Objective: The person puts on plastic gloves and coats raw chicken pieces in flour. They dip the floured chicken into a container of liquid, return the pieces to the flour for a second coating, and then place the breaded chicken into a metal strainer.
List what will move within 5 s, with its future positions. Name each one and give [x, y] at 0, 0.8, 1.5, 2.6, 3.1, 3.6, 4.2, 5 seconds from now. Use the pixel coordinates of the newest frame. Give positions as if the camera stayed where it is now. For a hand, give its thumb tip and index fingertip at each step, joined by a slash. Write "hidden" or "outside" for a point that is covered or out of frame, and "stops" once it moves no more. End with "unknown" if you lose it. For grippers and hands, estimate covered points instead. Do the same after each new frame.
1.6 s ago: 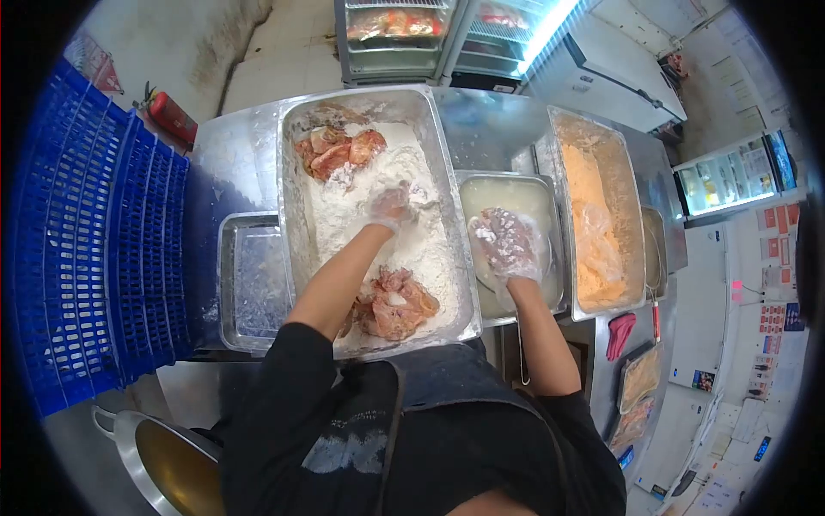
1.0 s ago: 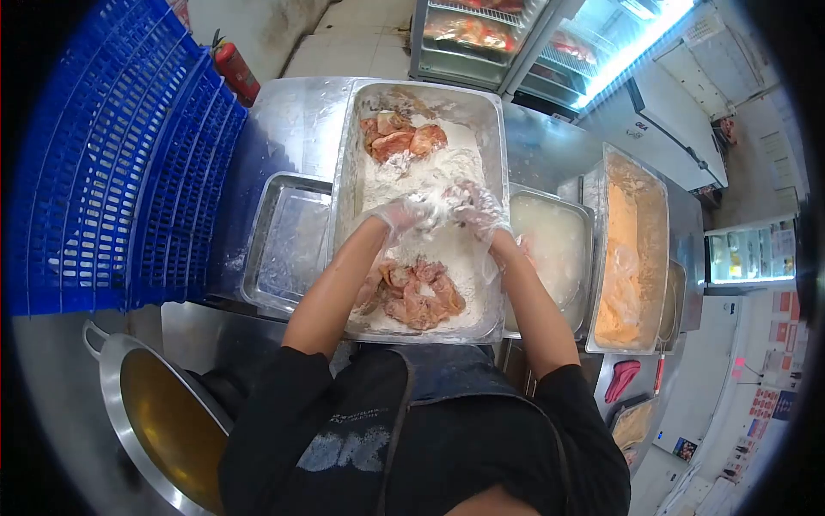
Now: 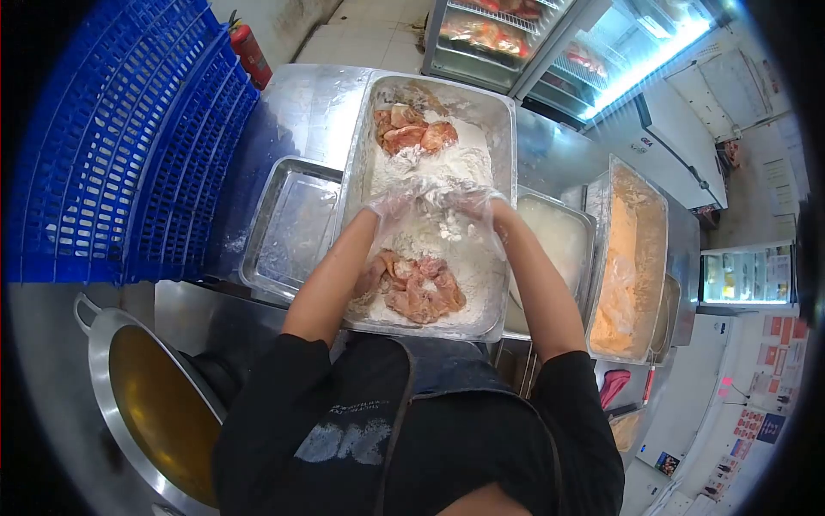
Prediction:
raw chicken piece: [432, 196] [434, 193] [436, 190] [575, 226] [550, 242] [563, 239] [562, 258] hidden
left hand: [418, 191]/[424, 178] [413, 174]/[416, 160] [422, 199]/[425, 197] [417, 171]/[421, 167] [401, 187]/[403, 183] [394, 195]/[393, 183] [399, 199]/[400, 186] [393, 200]/[392, 190]
right hand: [445, 199]/[440, 193] [460, 192]/[463, 183] [439, 206]/[442, 184] [572, 235]/[580, 213] [548, 243]/[557, 231] [562, 237]/[569, 229] [564, 258]/[567, 247] [563, 249]/[564, 244]

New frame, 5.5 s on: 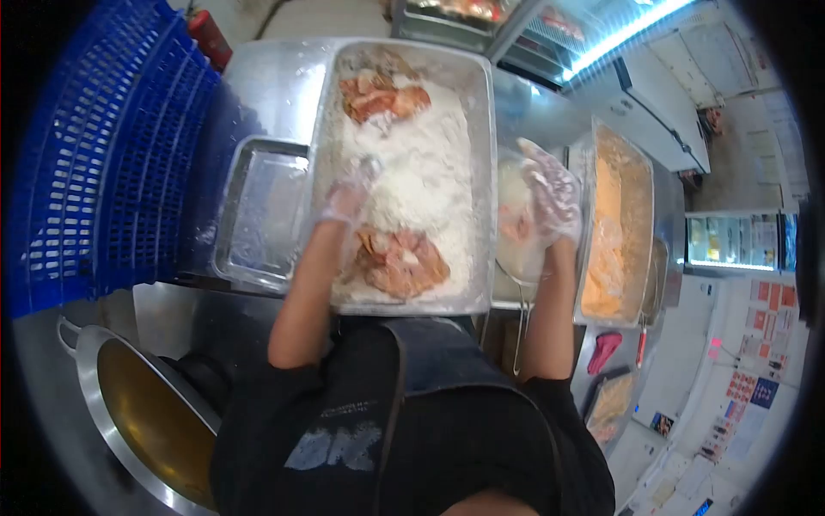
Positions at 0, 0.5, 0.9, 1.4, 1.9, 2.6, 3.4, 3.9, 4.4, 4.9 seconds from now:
long-handled metal mesh strainer: [520, 241] [520, 241] [520, 241] [545, 246] [556, 254] [555, 241] [495, 202] [544, 242] [541, 222] [541, 222]
batch of wet chicken pieces: [517, 223] [517, 223] [517, 223] [539, 235] [551, 247] [552, 237] [417, 257] stops
left hand: [376, 183]/[372, 166] [353, 211]/[353, 189] [352, 237]/[338, 216] [361, 242]/[345, 226] [354, 235]/[340, 223] [352, 246]/[342, 224] [343, 245]/[336, 228] [342, 230]/[330, 212] [437, 199]/[424, 166] [382, 143]/[366, 129]
right hand: [524, 173]/[521, 156] [516, 211]/[543, 179] [537, 322]/[520, 322] [541, 312]/[531, 320] [543, 337]/[531, 330] [538, 352]/[535, 334] [517, 320]/[514, 305] [539, 312]/[526, 316] [498, 99]/[500, 100] [392, 111]/[398, 88]

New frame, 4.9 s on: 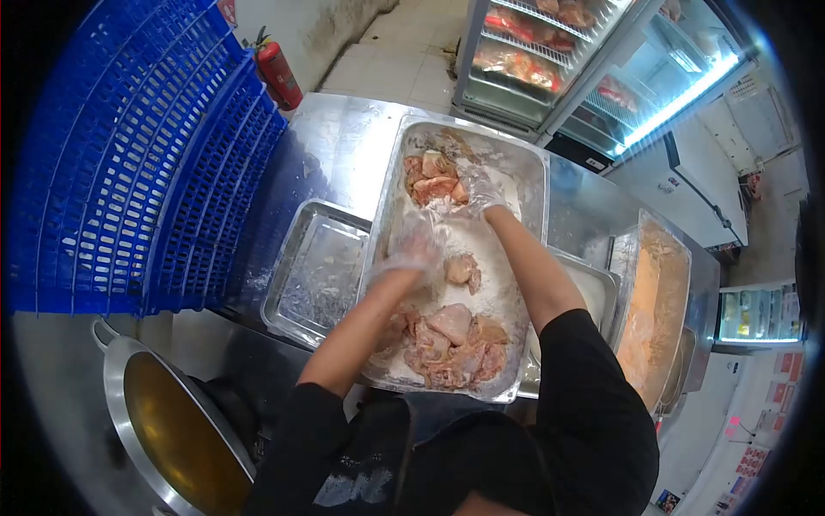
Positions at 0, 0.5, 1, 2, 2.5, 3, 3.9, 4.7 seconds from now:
raw chicken piece: [462, 192] [470, 245] [471, 245] [472, 246] [462, 264] [468, 260] [466, 276] [575, 323]
left hand: [440, 235]/[427, 217] [444, 243]/[441, 232] [443, 252]/[440, 238] [463, 232]/[472, 221] [450, 237]/[466, 237] [439, 238]/[466, 240] [461, 270]/[460, 256] [450, 214]/[446, 200]
right hand: [452, 197]/[460, 171] [470, 269]/[475, 238] [491, 243]/[500, 235] [477, 248]/[477, 230] [482, 261]/[471, 258] [478, 280]/[467, 265] [468, 285]/[474, 274] [585, 320]/[589, 329]

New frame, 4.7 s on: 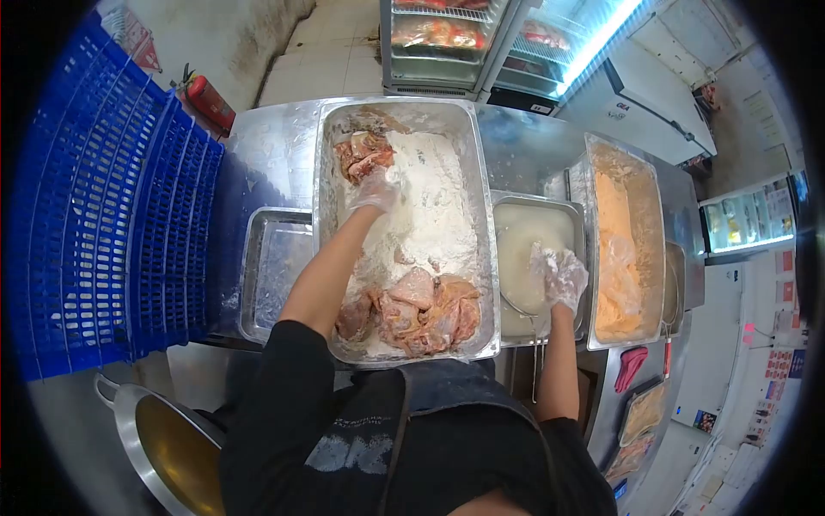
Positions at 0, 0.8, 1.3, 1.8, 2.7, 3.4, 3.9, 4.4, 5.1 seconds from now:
raw chicken piece: [376, 165] [419, 208] [449, 228] [443, 215] [456, 201] hidden hidden hidden hidden
raw chicken piece: hidden hidden hidden hidden [364, 172] [377, 158] [419, 207] [413, 207] [405, 205]
left hand: [392, 187]/[384, 175] [435, 213]/[428, 201] [452, 236]/[458, 218] [442, 224]/[451, 207] [393, 240]/[396, 202] [377, 175]/[371, 170] [381, 215]/[381, 203] [381, 201]/[383, 207] [389, 197]/[398, 195]
right hand: [549, 253]/[557, 261] [512, 230]/[523, 230] [508, 236]/[517, 232] [465, 223]/[476, 193] [453, 210]/[457, 194] [558, 265]/[561, 258] [440, 233]/[449, 229] [421, 224]/[426, 208] [408, 203]/[402, 196]

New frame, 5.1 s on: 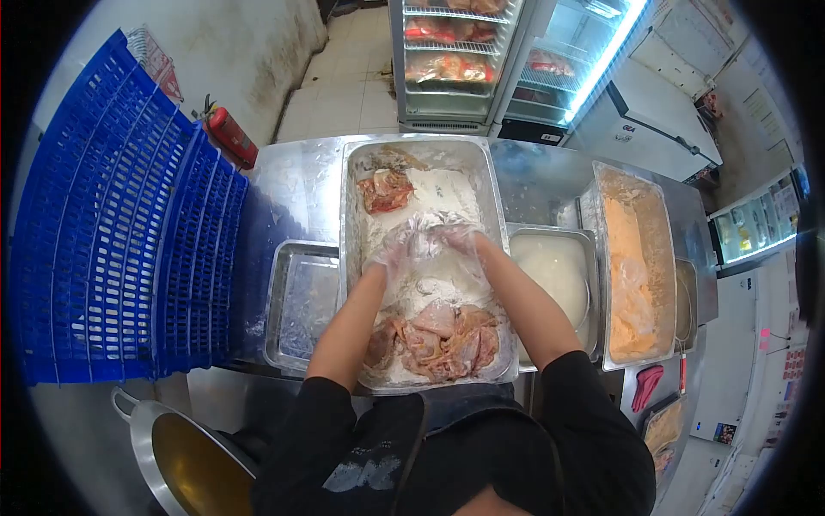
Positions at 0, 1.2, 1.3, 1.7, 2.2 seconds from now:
raw chicken piece: [427, 240] [441, 246] [443, 248] [450, 250] [540, 256]
left hand: [411, 232]/[419, 230] [421, 233]/[428, 229] [426, 238]/[425, 226] [407, 232]/[418, 228] [385, 204]/[386, 193]
right hand: [429, 238]/[423, 231] [432, 256]/[442, 233] [433, 256]/[444, 234] [447, 268]/[454, 248] [554, 274]/[560, 263]

